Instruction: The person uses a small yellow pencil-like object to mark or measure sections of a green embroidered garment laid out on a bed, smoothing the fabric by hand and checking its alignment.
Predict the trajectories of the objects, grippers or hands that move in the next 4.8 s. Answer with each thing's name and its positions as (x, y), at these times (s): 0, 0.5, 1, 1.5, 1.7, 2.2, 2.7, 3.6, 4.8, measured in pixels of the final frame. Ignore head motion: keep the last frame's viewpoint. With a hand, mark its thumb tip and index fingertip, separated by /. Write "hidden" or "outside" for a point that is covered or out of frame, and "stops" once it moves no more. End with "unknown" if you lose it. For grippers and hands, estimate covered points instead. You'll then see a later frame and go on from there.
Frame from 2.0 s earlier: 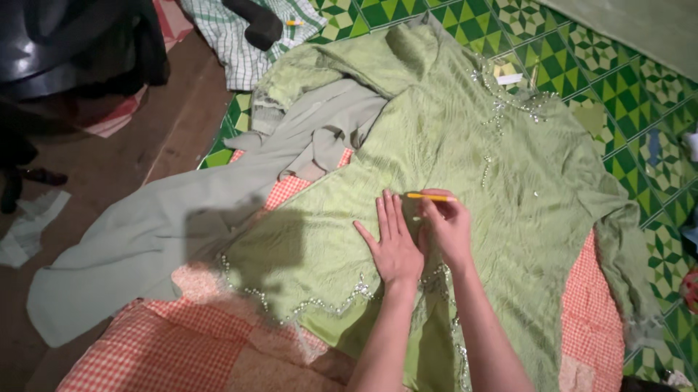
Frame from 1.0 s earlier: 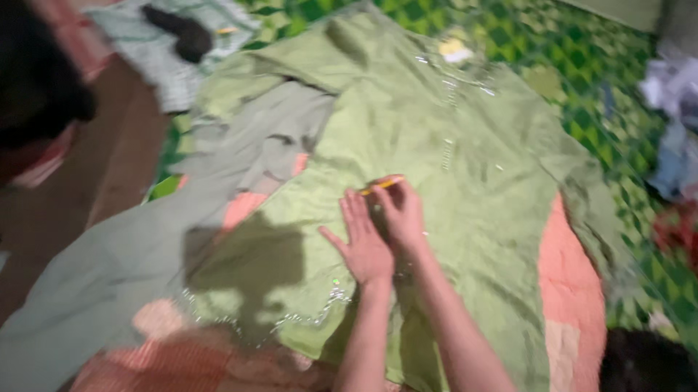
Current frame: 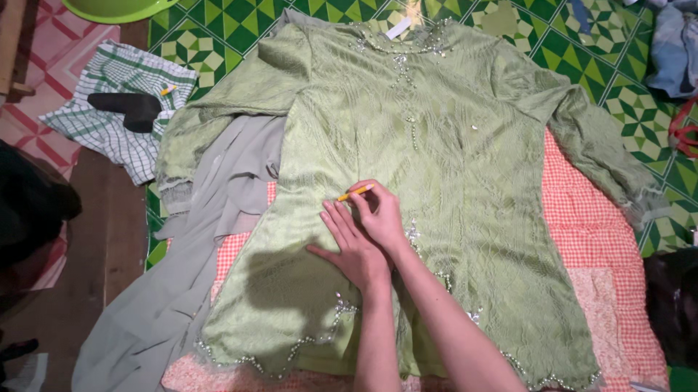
yellow pencil: (353, 193) (354, 196) (352, 193) (351, 191) (345, 188) (346, 190) (337, 192) (378, 208) (467, 307)
left hand: (358, 226)/(334, 203) (318, 246)/(337, 201) (360, 225)/(341, 201) (357, 224)/(345, 197) (358, 224)/(345, 198) (362, 226)/(346, 200) (370, 223)/(352, 199) (360, 226)/(352, 204) (256, 207)/(234, 188)
right hand: (354, 194)/(353, 191) (357, 194)/(353, 193) (349, 197)/(347, 194) (346, 196)/(348, 193) (339, 200)/(347, 192) (340, 202)/(346, 193) (340, 204)/(343, 192) (374, 213)/(369, 206) (477, 309)/(465, 303)

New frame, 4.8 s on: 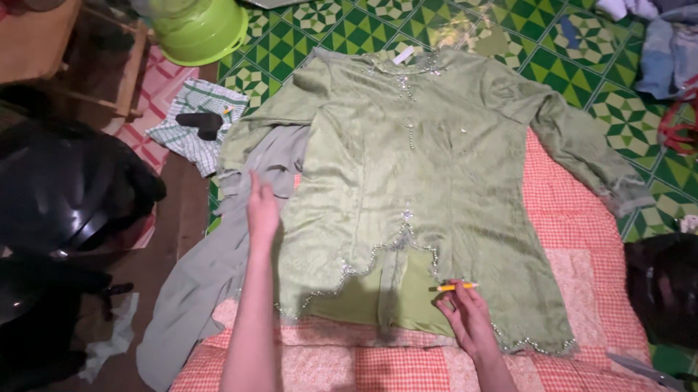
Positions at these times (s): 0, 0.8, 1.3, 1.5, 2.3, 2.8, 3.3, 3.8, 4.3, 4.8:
yellow pencil: (454, 286) (453, 294) (455, 296) (458, 293) (534, 183) (530, 186) (529, 167) (349, 175) (351, 179) (341, 179)
left hand: (268, 190)/(254, 178) (302, 164)/(291, 150) (294, 155)/(286, 156) (288, 156)/(279, 155) (294, 159)/(294, 164) (301, 160)/(293, 162) (296, 171)/(286, 157) (294, 174)/(296, 163) stops
right hand: (462, 287)/(452, 283) (460, 295)/(450, 290) (462, 296)/(452, 291) (463, 293)/(455, 290) (517, 176)/(527, 191) (520, 179)/(532, 189) (540, 161)/(530, 164) (348, 173)/(345, 174) (350, 179)/(348, 178) (336, 181)/(337, 181)

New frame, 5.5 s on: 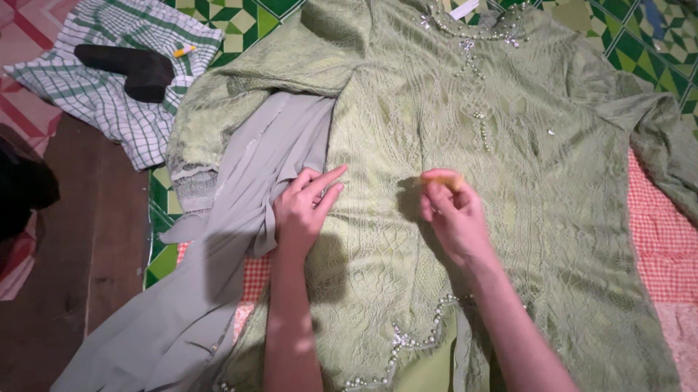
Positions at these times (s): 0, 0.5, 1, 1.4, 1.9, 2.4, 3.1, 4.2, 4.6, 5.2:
yellow pencil: (441, 180) (419, 190) (413, 197) (413, 197) (412, 198) (412, 197) (412, 199) (447, 181) (442, 175) (664, 305)
left hand: (341, 186)/(342, 166) (342, 187)/(344, 165) (341, 189)/(343, 165) (340, 188)/(342, 164) (340, 188)/(341, 165) (340, 187)/(340, 164) (338, 186)/(338, 165) (335, 190)/(332, 166) (331, 199)/(331, 177) (309, 213)/(291, 183)
right hand: (432, 186)/(423, 174) (414, 195)/(408, 193) (408, 203)/(406, 201) (407, 203)/(405, 200) (407, 202)/(404, 199) (409, 201)/(405, 199) (407, 202)/(404, 200) (444, 182)/(436, 181) (446, 171)/(433, 174) (649, 307)/(641, 306)

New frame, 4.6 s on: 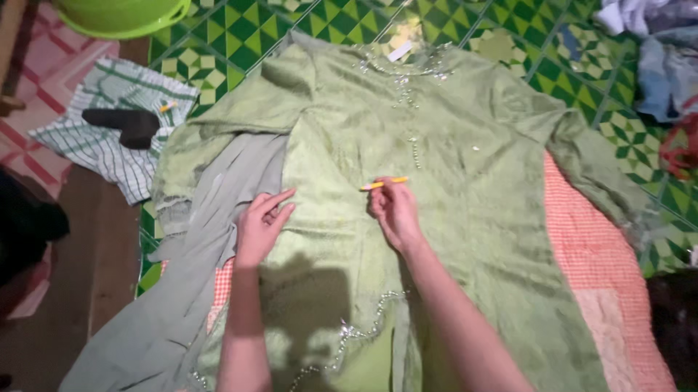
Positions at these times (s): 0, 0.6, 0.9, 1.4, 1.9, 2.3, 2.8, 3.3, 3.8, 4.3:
yellow pencil: (384, 183) (595, 281) (575, 294) (611, 310) outside outside (616, 238) (577, 184) (552, 209) (554, 233)
green embroidered garment: (416, 207) (416, 207) (431, 191) (420, 191) (430, 225) (431, 261) (427, 285) (427, 268) (420, 258) (419, 259)
left hand: (292, 211)/(290, 192) (272, 223)/(257, 200) (265, 263)/(253, 249) (235, 303)/(220, 295) (227, 356)/(213, 351) outside (275, 234)/(280, 234) (276, 182)/(262, 187) (294, 211)/(283, 214) (289, 226)/(283, 221)
right hand: (387, 180)/(377, 183) (581, 283)/(578, 284) (552, 292)/(567, 297) (584, 304)/(591, 315) (663, 352)/(650, 346) outside (591, 233)/(579, 234) (545, 179)/(562, 184) (532, 204)/(539, 209) (534, 227)/(536, 238)

